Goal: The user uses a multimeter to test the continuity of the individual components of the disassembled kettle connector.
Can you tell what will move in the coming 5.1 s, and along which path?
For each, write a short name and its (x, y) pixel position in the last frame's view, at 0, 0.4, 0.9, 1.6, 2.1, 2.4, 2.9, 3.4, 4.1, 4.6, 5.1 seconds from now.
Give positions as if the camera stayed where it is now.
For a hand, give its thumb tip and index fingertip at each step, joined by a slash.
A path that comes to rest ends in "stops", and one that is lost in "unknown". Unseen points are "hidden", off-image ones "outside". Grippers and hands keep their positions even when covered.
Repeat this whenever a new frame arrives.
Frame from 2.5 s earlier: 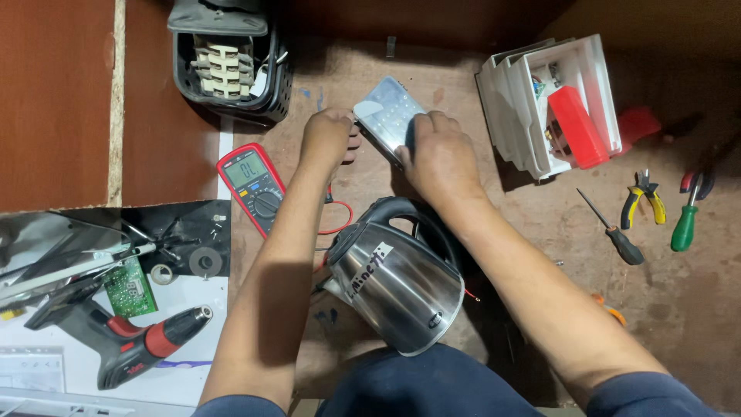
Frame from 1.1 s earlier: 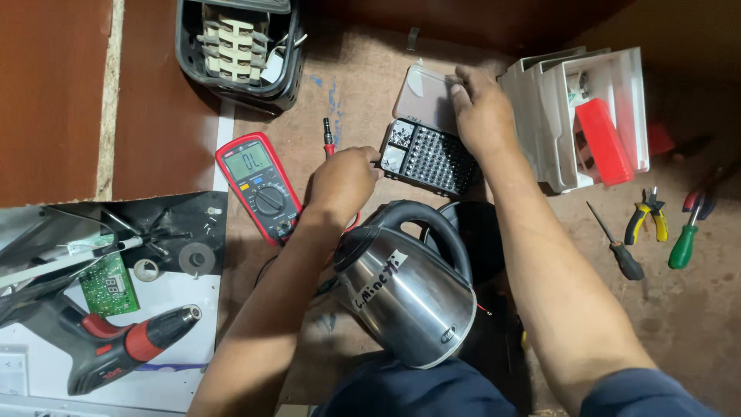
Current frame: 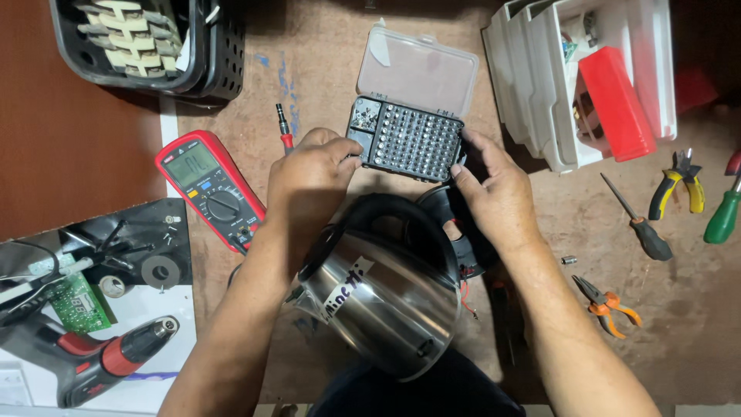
screwdriver bit case with clear lid: (408, 130) (412, 129) (411, 126) (417, 121) (408, 156) stops
stainless steel electric kettle: (380, 295) (380, 295) (380, 295) (380, 295) (380, 295) (380, 295) (380, 295) (380, 295) (383, 287) (364, 294) (366, 288)
red and gray bit screwdriver: (285, 131) (285, 131) (285, 131) (285, 131) (280, 126) (296, 144) (460, 401) outside (516, 399) (511, 411) (439, 394)
small metal socket bit: hidden hidden hidden hidden hidden hidden outside outside (486, 378) (450, 390) (390, 385)
left hand: (356, 164)/(365, 159) (376, 169)/(379, 166) (372, 155)/(370, 155) (377, 143)/(374, 143) outside outside outside outside (433, 373)/(397, 291) (376, 333)/(380, 272) (375, 312)/(383, 253)
right hand: (457, 174)/(465, 136) (457, 176)/(465, 135) (457, 177)/(466, 136) (457, 171)/(467, 132) (289, 190)/(299, 164) (276, 154)/(298, 154) outside/(447, 407) outside outside/(509, 409) outside outside/(448, 415)

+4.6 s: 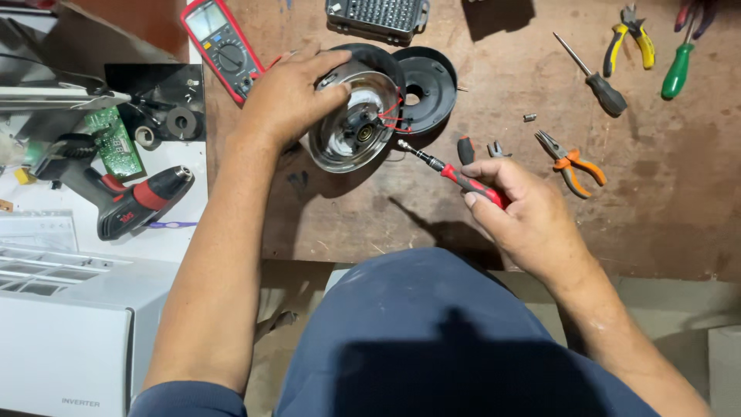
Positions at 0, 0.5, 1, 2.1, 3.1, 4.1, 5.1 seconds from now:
stainless steel electric kettle: (345, 110) (338, 94) (342, 98) (343, 98) (331, 92) (345, 79) (345, 79)
red and gray bit screwdriver: (461, 178) (395, 140) (389, 147) (384, 147) (443, 169) (406, 60) (411, 78)
small metal socket bit: (404, 145) (351, 122) (348, 128) (348, 126) (403, 140) hidden hidden
left hand: (344, 98)/(351, 62) (340, 61)/(351, 37) (345, 67)/(356, 42) (345, 67)/(353, 43) (391, 148)/(375, 94) (352, 11)/(358, 9) (359, 18)/(350, 21)
right hand: (475, 207)/(467, 179) (396, 158)/(397, 144) (391, 163)/(401, 162) (392, 168)/(389, 162) (450, 181)/(445, 173) (407, 60)/(398, 60) (420, 76)/(412, 79)

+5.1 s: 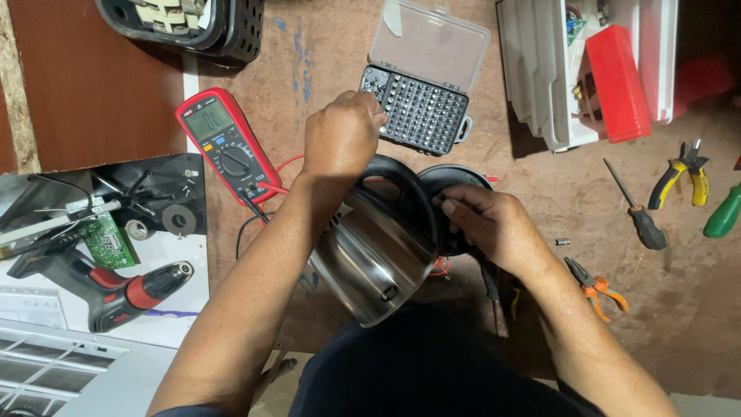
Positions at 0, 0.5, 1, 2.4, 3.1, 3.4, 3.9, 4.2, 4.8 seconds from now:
stainless steel electric kettle: (370, 250) (370, 250) (370, 250) (370, 250) (370, 250) (356, 262) (355, 252) stops
red and gray bit screwdriver: (438, 200) (441, 198) (441, 200) (427, 195) (437, 325) (467, 353) (439, 361) (405, 348) (411, 327)
small metal socket bit: hidden hidden hidden (402, 180) (429, 321) (438, 310) (378, 321) (364, 316) (375, 299)
left hand: (383, 125)/(373, 126) (374, 124)/(370, 126) (380, 124)/(382, 126) (404, 194)/(400, 186) (423, 335)/(419, 323) (383, 314)/(390, 279) (346, 234)/(356, 198) (354, 235)/(360, 199) (357, 233)/(361, 199)
right hand: (450, 213)/(440, 207) (452, 208)/(443, 208) (451, 210)/(443, 208) (428, 212)/(417, 198) (443, 343)/(431, 346) (478, 388)/(461, 353) (453, 388)/(458, 373) (418, 375)/(423, 360) (427, 352)/(431, 337)

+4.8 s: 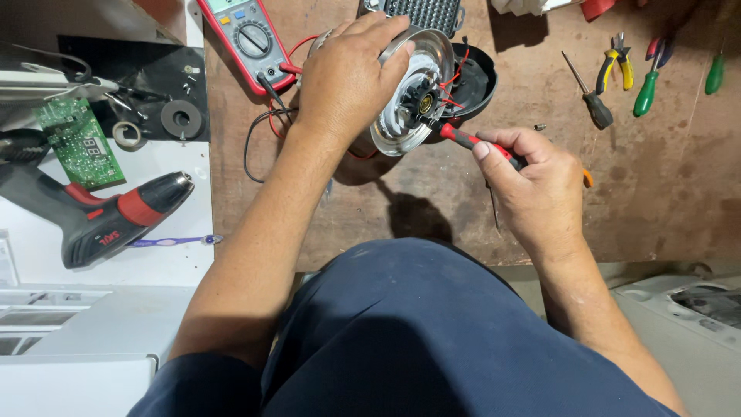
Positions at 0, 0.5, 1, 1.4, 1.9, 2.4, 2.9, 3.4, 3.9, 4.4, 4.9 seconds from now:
stainless steel electric kettle: (399, 90) (396, 92) (400, 91) (401, 91) (400, 89) (402, 84) (407, 84) (416, 83) (411, 89) stops
red and gray bit screwdriver: (463, 139) (455, 138) (455, 140) (457, 138) (460, 135) (464, 136) (453, 136) (460, 133) (460, 148) (450, 150) (455, 146)
left hand: (409, 53)/(407, 26) (411, 54)/(408, 29) (408, 56)/(407, 37) (408, 55)/(407, 32) (405, 51)/(406, 27) (405, 50)/(405, 23) (406, 53)/(405, 26) (407, 58)/(408, 29) (409, 63)/(407, 33) (416, 70)/(414, 38) (413, 75)/(412, 41)
right hand: (482, 153)/(480, 147) (478, 148)/(475, 160) (484, 142)/(473, 134) (493, 136)/(478, 124) (481, 152)/(474, 124) (476, 163)/(471, 119) (486, 139)/(472, 120) (477, 155)/(476, 116) (474, 180)/(457, 137) (470, 160)/(459, 142) (464, 163)/(461, 137)

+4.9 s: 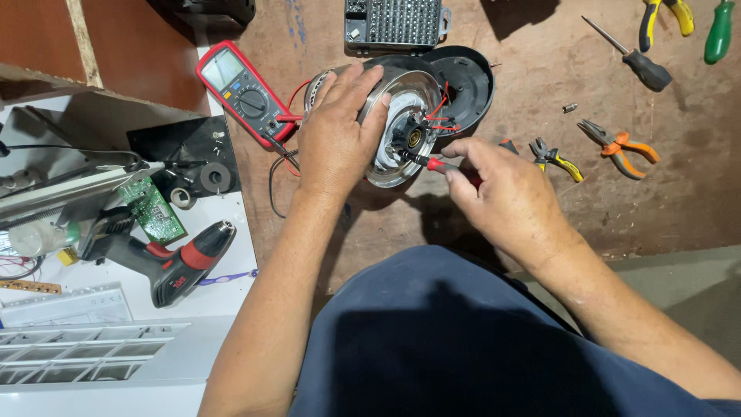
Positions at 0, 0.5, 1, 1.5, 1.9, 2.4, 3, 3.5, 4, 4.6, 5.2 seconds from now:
stainless steel electric kettle: (388, 123) (391, 124) (390, 124) (372, 116) (372, 129) (387, 138) (383, 138) (383, 137) (372, 137) stops
red and gray bit screwdriver: (440, 167) (449, 173) (458, 171) (455, 57) (399, 19) (391, 18) (396, 29) (397, 25) (404, 54) (422, 80) (431, 100)
small metal socket bit: (405, 154) (411, 158) (418, 157) (419, 54) (360, 17) (362, 25) (360, 31) (367, 29) (371, 47) (415, 79) (427, 99)
left hand: (385, 107)/(379, 75) (387, 108)/(381, 77) (390, 109)/(382, 78) (412, 147)/(400, 109) (430, 171)/(410, 127) (398, 116)/(376, 97) (361, 91)/(349, 82) (357, 91)/(345, 83) (363, 46)/(368, 35) (413, 77)/(414, 53) (424, 103)/(427, 82)
right hand: (452, 182)/(445, 156) (456, 191)/(449, 173) (462, 188)/(455, 172) (460, 71)/(461, 55) (412, 34)/(413, 21) (401, 31)/(400, 14) (405, 38)/(406, 24) (408, 36)/(408, 19) (415, 72)/(415, 53) (426, 94)/(423, 77) (431, 109)/(423, 92)

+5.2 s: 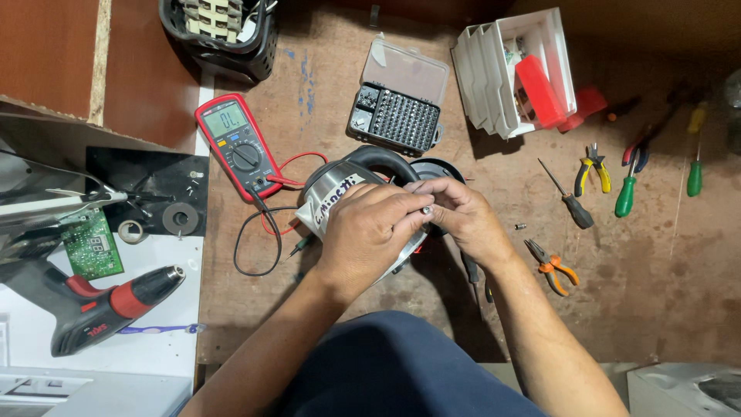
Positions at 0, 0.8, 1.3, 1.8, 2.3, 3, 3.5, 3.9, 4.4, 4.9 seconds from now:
red and gray bit screwdriver: (428, 212) (437, 306) (311, 346) outside hidden hidden hidden hidden hidden hidden
small metal socket bit: (425, 210) (433, 300) (310, 337) outside outside (332, 368) outside outside outside outside
left hand: (426, 219)/(433, 203) (421, 339)/(419, 323) (277, 399)/(297, 369) outside outside (324, 384)/(340, 372) outside/(375, 409) outside outside outside
right hand: (423, 214)/(418, 197) (433, 307)/(430, 296) (339, 370)/(327, 351) outside/(260, 410) outside (462, 378)/(456, 359) (448, 333)/(431, 314) (163, 265)/(162, 264) (57, 180)/(71, 178) (38, 154)/(53, 156)

